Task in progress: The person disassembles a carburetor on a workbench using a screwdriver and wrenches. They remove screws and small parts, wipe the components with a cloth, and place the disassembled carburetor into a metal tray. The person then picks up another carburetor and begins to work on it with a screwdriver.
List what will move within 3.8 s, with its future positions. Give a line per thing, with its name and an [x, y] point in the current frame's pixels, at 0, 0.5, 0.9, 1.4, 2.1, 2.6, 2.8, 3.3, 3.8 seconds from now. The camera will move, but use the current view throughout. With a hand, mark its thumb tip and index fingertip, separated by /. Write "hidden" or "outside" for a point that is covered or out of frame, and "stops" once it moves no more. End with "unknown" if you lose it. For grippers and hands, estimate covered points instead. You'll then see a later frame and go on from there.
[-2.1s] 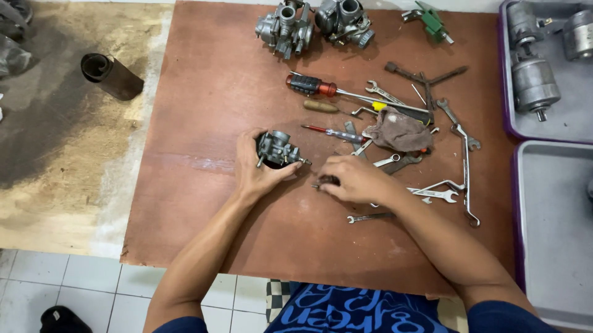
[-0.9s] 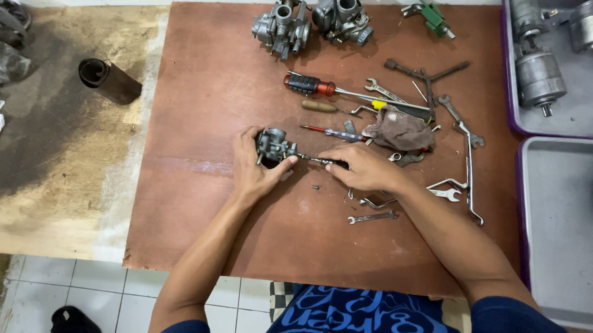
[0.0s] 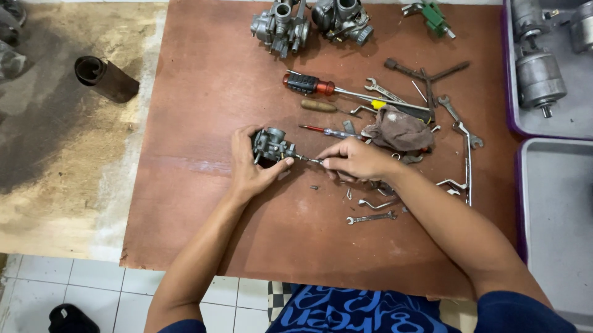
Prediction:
right hand: [326, 162]/[315, 161] [323, 165]/[318, 171] [323, 165]/[313, 160] [320, 162]/[326, 155] [315, 159]/[320, 150] [330, 164]/[325, 156] [330, 163]/[320, 155] [323, 161]/[332, 154] [318, 157]/[322, 149]

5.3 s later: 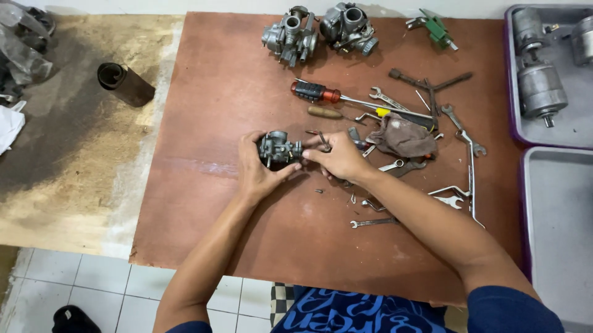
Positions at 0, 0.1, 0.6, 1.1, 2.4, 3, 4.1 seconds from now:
small grey metal carburetor: [279, 149] [278, 149] [275, 151] [272, 152] [255, 146] stops
short black-handled screwdriver: [323, 142] [323, 143] [316, 152] [307, 162] [293, 145] stops
left hand: [297, 168]/[265, 133] [298, 169]/[266, 133] [295, 161]/[264, 135] [295, 161]/[262, 137] [259, 139]/[244, 130] stops
right hand: [308, 155]/[307, 146] [306, 155]/[305, 145] [302, 159]/[298, 155] [297, 164]/[293, 162] [269, 156]/[270, 147] stops

